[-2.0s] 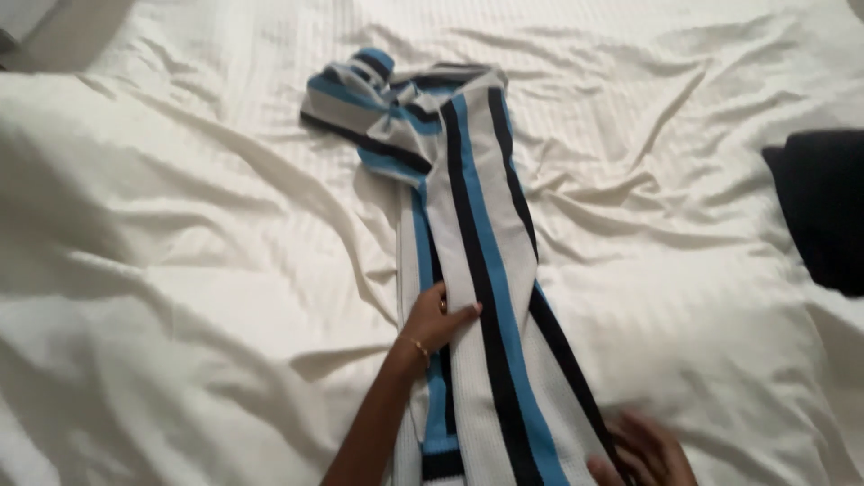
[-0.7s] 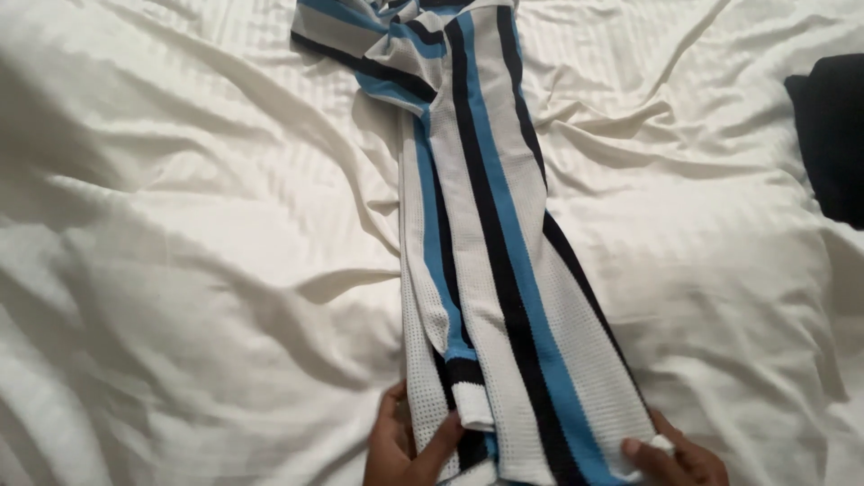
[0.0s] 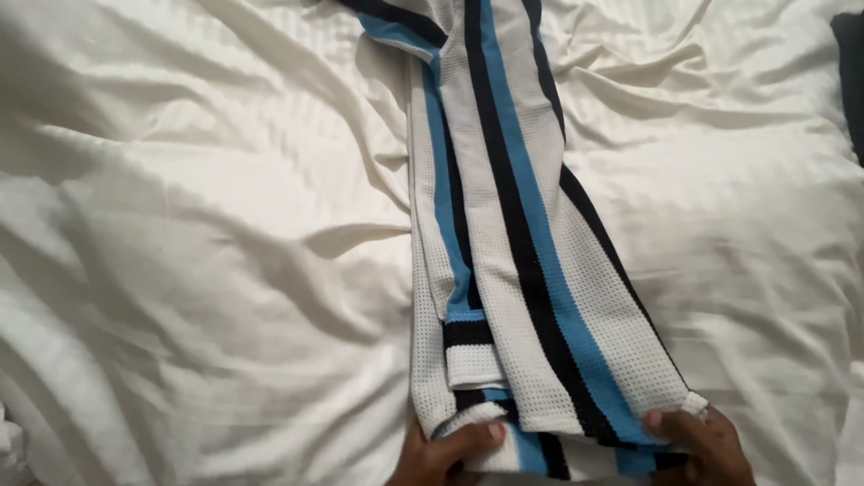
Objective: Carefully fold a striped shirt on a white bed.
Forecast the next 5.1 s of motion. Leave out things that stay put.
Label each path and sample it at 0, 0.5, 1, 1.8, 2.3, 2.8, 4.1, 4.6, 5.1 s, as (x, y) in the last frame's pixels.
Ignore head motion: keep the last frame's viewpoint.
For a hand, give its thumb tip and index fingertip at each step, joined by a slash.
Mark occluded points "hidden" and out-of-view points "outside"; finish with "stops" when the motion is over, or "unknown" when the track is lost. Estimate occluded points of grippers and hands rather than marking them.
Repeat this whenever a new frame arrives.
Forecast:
blue, black and white striped shirt: (510, 196) (506, 200) (513, 198) (480, 179) (480, 151) (480, 149) (495, 212) (497, 212) (492, 193)
right hand: (649, 416)/(644, 404) (662, 425)/(657, 416) (702, 442)/(700, 422) (448, 109)/(465, 70) (454, 30)/outside (463, 21)/outside (485, 217)/(501, 161) (456, 211)/(475, 163) (461, 213)/(478, 164)

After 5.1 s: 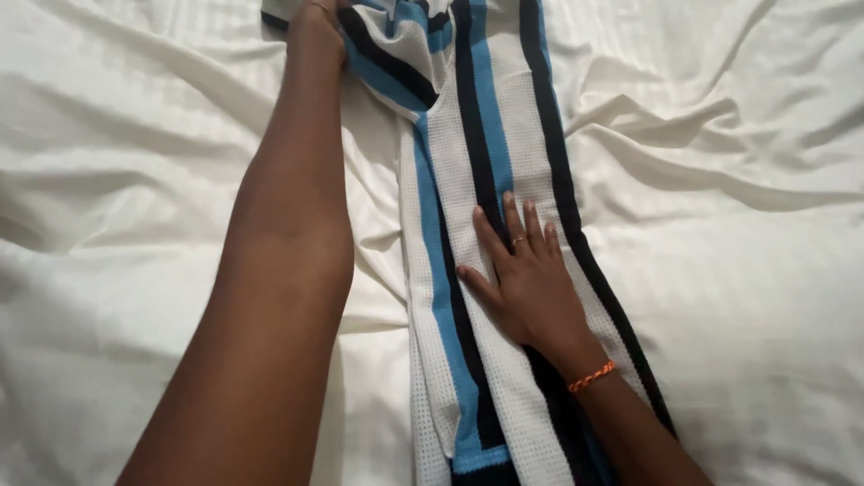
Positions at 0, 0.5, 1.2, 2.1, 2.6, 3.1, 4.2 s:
blue, black and white striped shirt: (497, 243) (503, 243) (483, 241) (473, 237) (477, 215) (487, 213) (478, 208)
right hand: (460, 268)/(479, 207) (464, 267)/(485, 204) (539, 258)/(572, 188) (505, 456)/(481, 365) (567, 329)/(589, 277) (635, 414)/(633, 365) (487, 71)/(513, 58)

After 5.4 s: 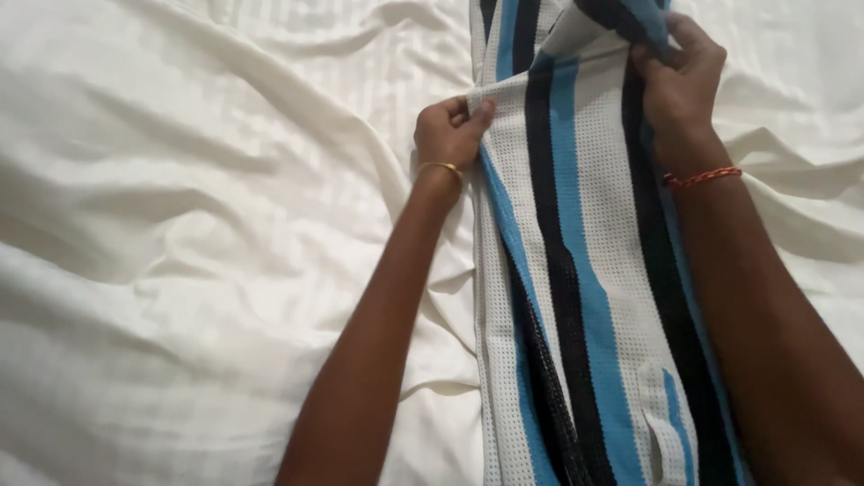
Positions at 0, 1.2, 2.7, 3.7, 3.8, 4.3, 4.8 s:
blue, black and white striped shirt: (587, 236) (592, 265) (620, 311) (613, 325) (610, 301) (583, 252) (586, 288)
left hand: (495, 103)/(491, 104) (522, 122)/(481, 70) (678, 295)/(650, 197) outside/(679, 349) outside/(678, 339) (686, 369)/(616, 281) (619, 301)/(567, 234)
right hand: (633, 50)/(634, 21) (632, 180)/(647, 178) outside (559, 186)/(582, 126) (565, 152)/(588, 94) (572, 81)/(615, 29) (581, 156)/(620, 108)

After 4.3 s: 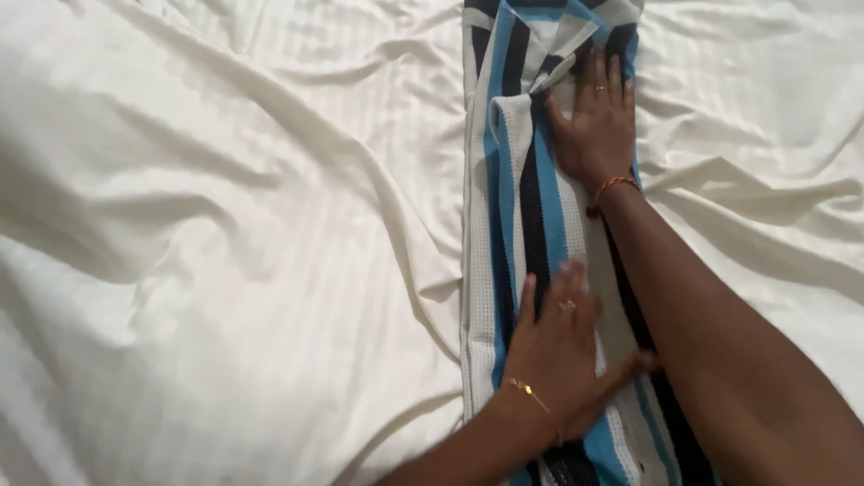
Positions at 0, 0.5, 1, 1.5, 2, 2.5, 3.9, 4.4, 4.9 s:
blue, black and white striped shirt: (560, 257) (563, 290) (572, 333) (609, 389) (580, 309) (558, 281) (568, 291) (610, 415) outside
left hand: (654, 363)/(591, 283) (595, 300)/(546, 239) (639, 381)/(606, 302) outside/(659, 410) (613, 309)/(617, 253) (582, 144)/(590, 106) (602, 266)/(607, 209) outside/(633, 399) outside
right hand: (549, 96)/(587, 49) (558, 166)/(593, 123) (610, 376)/(619, 314) outside (586, 322)/(606, 261) (570, 186)/(584, 133) (586, 313)/(592, 257) outside outside

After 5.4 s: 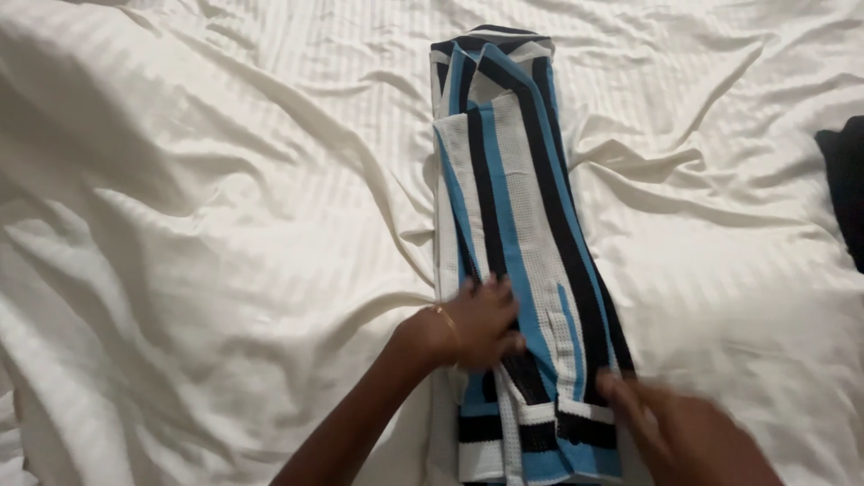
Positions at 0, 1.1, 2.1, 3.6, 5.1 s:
blue, black and white striped shirt: (516, 257) (502, 225) (505, 220) (518, 258) (472, 194)
left hand: (527, 345)/(521, 296) (502, 105)/(506, 78) (508, 94)/(501, 62) (526, 347)/(525, 299) (420, 290)/(433, 283)
right hand: (604, 388)/(606, 372) (506, 133)/(508, 100) (512, 109)/(529, 84) (534, 356)/(538, 306) (539, 290)/(538, 284)

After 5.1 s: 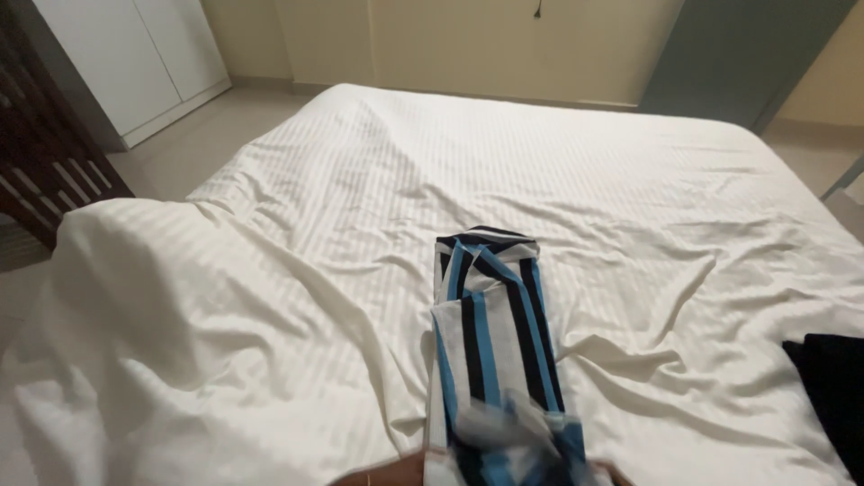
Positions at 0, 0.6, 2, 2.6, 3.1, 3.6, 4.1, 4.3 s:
blue, black and white striped shirt: (497, 362) (506, 364) (510, 350) (512, 320) (499, 318) (508, 312) (505, 321) (505, 331)
left hand: (440, 474)/(455, 464) (474, 398)/(467, 394) (469, 296)/(450, 298) (493, 244)/(474, 217) (499, 321)/(473, 282) (506, 355)/(500, 323) (500, 343)/(496, 318) (498, 343)/(498, 316)
right hand: (576, 481)/(574, 471) (557, 400)/(558, 405) (541, 308)/(566, 314) (540, 247)/(554, 253) (515, 318)/(529, 295) (513, 355)/(526, 324) (504, 337)/(518, 314) (503, 337)/(519, 313)

